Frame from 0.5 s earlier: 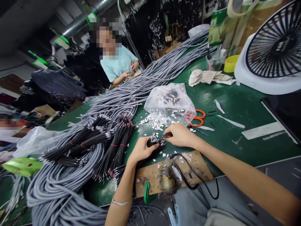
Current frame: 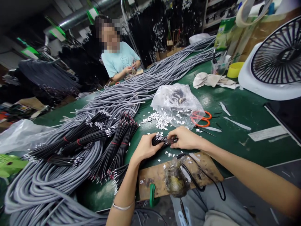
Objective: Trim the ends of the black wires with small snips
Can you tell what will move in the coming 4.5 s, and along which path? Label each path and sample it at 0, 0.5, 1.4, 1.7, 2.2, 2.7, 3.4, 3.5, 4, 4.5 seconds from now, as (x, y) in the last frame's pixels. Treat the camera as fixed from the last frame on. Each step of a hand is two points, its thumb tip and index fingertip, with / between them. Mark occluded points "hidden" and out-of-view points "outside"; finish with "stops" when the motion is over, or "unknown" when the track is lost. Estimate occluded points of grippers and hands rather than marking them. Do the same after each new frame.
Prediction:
bundle of black wires: (142, 157) (143, 157) (144, 158) (144, 157) (144, 156) (143, 151) (144, 152) (144, 152) (147, 153) (148, 152)
small dark snips: (172, 140) (171, 140) (175, 148) (175, 139) (173, 137) (170, 133) (172, 133) (173, 133) (173, 133) (173, 129)
left hand: (163, 143)/(160, 144) (162, 147)/(159, 145) (163, 150)/(160, 144) (161, 148)/(159, 147) (160, 145)/(156, 146) (159, 136)/(157, 136) (158, 136)/(157, 136) (158, 137)/(157, 136) (166, 145)/(163, 140) (163, 143)/(160, 140)
right hand: (172, 146)/(168, 143) (172, 143)/(166, 143) (175, 152)/(171, 154) (175, 142)/(170, 144) (170, 139)/(164, 138) (166, 135)/(161, 130) (168, 136)/(161, 134) (167, 136)/(161, 134) (165, 135)/(167, 139) (164, 133)/(165, 137)

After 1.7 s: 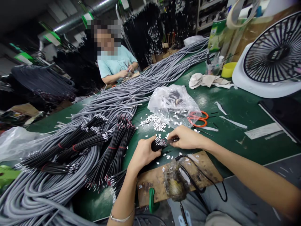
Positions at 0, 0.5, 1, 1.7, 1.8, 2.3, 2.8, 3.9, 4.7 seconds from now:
bundle of black wires: (142, 161) (142, 159) (141, 154) (141, 155) (141, 155) (144, 157) (145, 155) (142, 150) (140, 144)
small dark snips: (173, 140) (171, 138) (168, 135) (169, 135) (170, 135) (170, 134) (171, 131) (170, 144) (162, 138)
left hand: (159, 150)/(157, 149) (158, 147)/(154, 148) (156, 138)/(154, 138) (155, 139)/(154, 138) (155, 139)/(154, 139) (164, 147)/(161, 142) (161, 146)/(158, 143) (153, 145)/(151, 140) (155, 139)/(149, 140)
right hand: (173, 144)/(168, 146) (168, 141)/(162, 140) (163, 137)/(158, 132) (165, 137)/(158, 136) (165, 138)/(158, 136) (162, 137)/(165, 141) (161, 135)/(162, 139) (164, 141)/(161, 144) (167, 146)/(153, 140)

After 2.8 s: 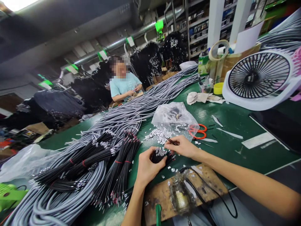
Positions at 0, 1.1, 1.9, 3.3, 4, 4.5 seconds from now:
bundle of black wires: (151, 167) (148, 162) (146, 156) (154, 160) (151, 161) (152, 162)
small dark snips: (173, 143) (173, 155) (166, 151) (178, 144) (172, 142) (169, 144)
left hand: (165, 157)/(162, 154) (158, 156)/(156, 152) (159, 151)/(154, 152) (164, 150)/(163, 156) (161, 149)/(159, 152) (162, 150)/(161, 156)
right hand: (165, 147)/(166, 151) (168, 152)/(165, 155) (171, 159)/(158, 153) (169, 143)/(164, 142) (169, 145)/(166, 137) (172, 144)/(166, 139)

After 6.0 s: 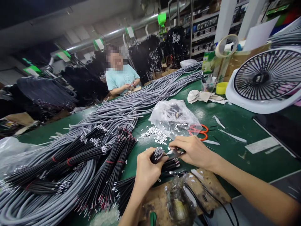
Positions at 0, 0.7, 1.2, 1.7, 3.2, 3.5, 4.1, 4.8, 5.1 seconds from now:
bundle of black wires: (151, 163) (152, 164) (152, 164) (149, 164) (150, 157) (147, 157) (145, 163) (147, 165) (148, 165)
small dark snips: (176, 152) (177, 152) (179, 165) (172, 152) hidden (176, 147) (180, 153) (170, 147) (170, 150)
left hand: (165, 157)/(163, 160) (167, 159)/(166, 159) (167, 159)/(165, 163) (169, 160)/(166, 159) (157, 151)/(157, 145) (155, 145)/(156, 149) (158, 150)/(155, 161) (159, 151)/(157, 163) (160, 151)/(159, 157)
right hand: (180, 150)/(171, 149) (182, 151)/(173, 150) (183, 157)/(168, 157) (174, 155)/(165, 152) unknown

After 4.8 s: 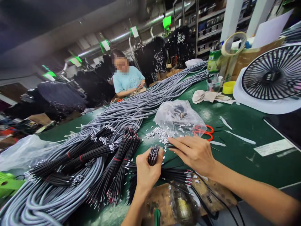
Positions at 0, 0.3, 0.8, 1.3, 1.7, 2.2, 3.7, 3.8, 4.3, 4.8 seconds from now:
small dark snips: (173, 147) (173, 149) (181, 158) (181, 146) (183, 143) (182, 146) (172, 147) (173, 147) (172, 148) (183, 154)
left hand: (163, 150)/(161, 162) (164, 150)/(163, 157) (167, 152)/(165, 155) (171, 157)/(169, 159) (168, 148)/(168, 152) (167, 152)/(163, 160) (164, 152)/(158, 160) (164, 152)/(158, 160) (165, 152)/(160, 158) (166, 152)/(165, 154)
right hand: (173, 149)/(169, 140) (173, 148)/(168, 141) (178, 148)/(172, 147) (177, 152)/(176, 155) (174, 145)/(178, 153) (176, 147)/(169, 144) (173, 149)/(169, 141) (173, 148)/(170, 140) (173, 149)/(169, 144) (182, 149)/(169, 146)

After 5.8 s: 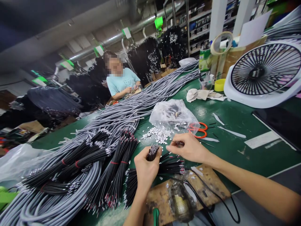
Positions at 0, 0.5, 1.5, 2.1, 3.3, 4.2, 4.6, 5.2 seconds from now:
small dark snips: (178, 144) (178, 142) (167, 145) (166, 147) stops
left hand: (161, 149)/(160, 151) (169, 159)/(169, 164) (158, 151)/(152, 160) stops
right hand: (170, 145)/(176, 151) (169, 143)/(172, 149) (167, 147)/(166, 141) (168, 149)/(165, 143) (168, 147)/(166, 142) (168, 150)/(165, 144) stops

